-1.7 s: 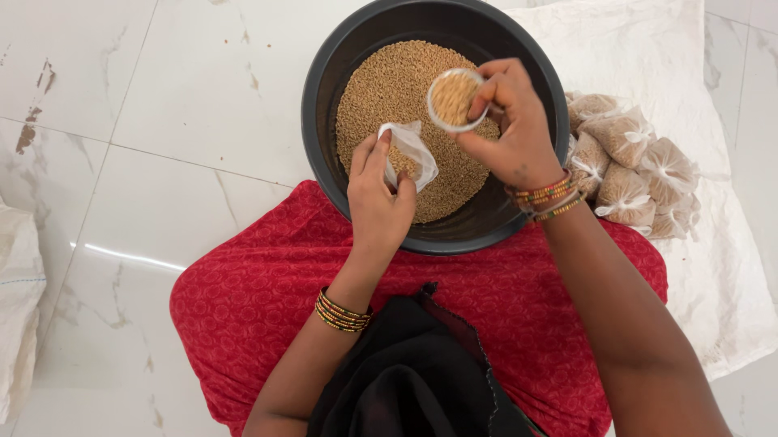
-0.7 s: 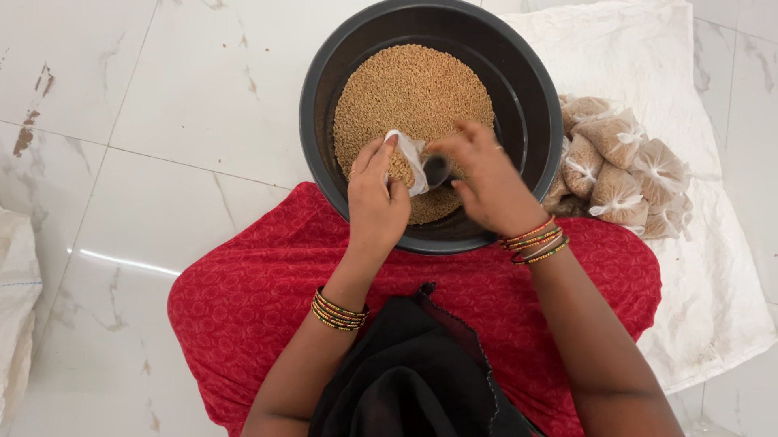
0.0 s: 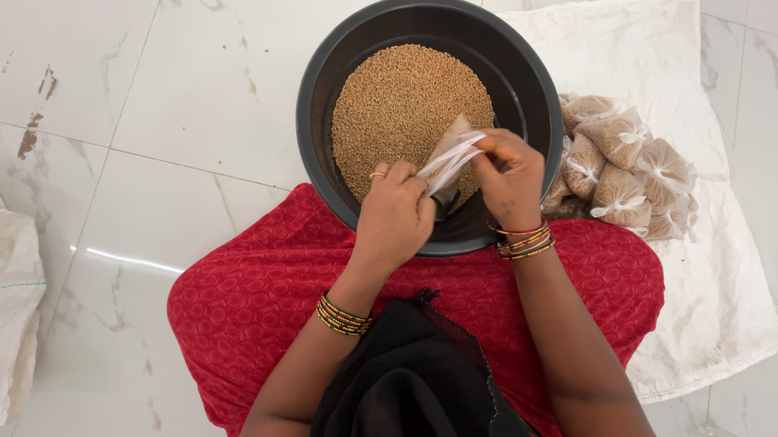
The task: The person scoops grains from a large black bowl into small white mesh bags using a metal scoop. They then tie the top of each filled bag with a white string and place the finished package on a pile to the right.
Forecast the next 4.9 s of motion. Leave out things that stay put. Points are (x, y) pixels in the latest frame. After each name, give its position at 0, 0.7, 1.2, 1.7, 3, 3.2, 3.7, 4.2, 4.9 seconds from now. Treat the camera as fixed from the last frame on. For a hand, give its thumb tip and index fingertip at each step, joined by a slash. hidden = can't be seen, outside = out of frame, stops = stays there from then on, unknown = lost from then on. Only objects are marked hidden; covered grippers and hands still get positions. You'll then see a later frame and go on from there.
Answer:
small white bag of grain: (449, 158) (436, 184) (457, 189) (434, 181) (437, 196) (436, 200) (436, 195) (438, 190) (442, 191)
left hand: (427, 195)/(425, 189) (389, 169)/(406, 167) (410, 189)/(422, 160) (396, 170)/(393, 163) (420, 175)/(417, 174) (415, 174)/(415, 170) (427, 190)/(417, 171) (435, 192)/(435, 172) (408, 171)/(407, 168)
right hand: (472, 149)/(468, 140) (481, 156)/(484, 156) (484, 179)/(482, 158) (466, 169)/(464, 177) (437, 185)/(448, 182) (435, 188)/(436, 177) (433, 189)/(433, 184) (450, 175)/(438, 183) (459, 187)/(461, 190)

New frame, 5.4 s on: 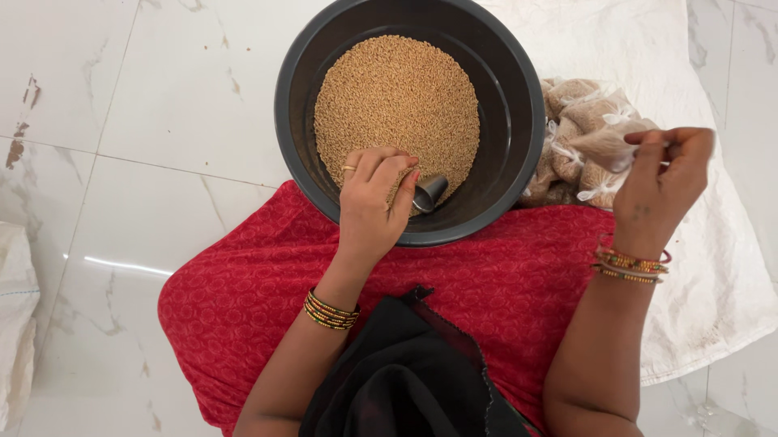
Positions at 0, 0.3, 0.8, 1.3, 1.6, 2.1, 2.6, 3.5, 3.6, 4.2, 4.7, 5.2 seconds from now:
small white bag of grain: (613, 144) (658, 154) stops
empty white mesh bag: hidden hidden hidden (564, 153) (457, 195) (431, 209) (429, 196) (426, 156) (424, 156) (437, 163) (384, 142) (389, 151)
left hand: (412, 173)/(412, 162) (409, 169)/(409, 158) (405, 167)/(404, 160) (416, 172)/(412, 159) (453, 213)/(434, 146) (425, 199)/(427, 156) (420, 184)/(410, 176) (429, 180)/(410, 153) (417, 182)/(408, 161) (410, 180)/(415, 160) (369, 170)/(378, 164) (367, 166)/(371, 142)
right hand: (653, 133)/(650, 136) (511, 204)/(510, 187) (484, 198)/(477, 185) (621, 139)/(614, 146) (500, 159)/(495, 164) (458, 194)/(462, 183) (438, 203)/(439, 193) (452, 189)/(444, 155) (443, 188)/(457, 142) (446, 196)/(450, 139) (452, 197)/(418, 197) (399, 184)/(406, 176)

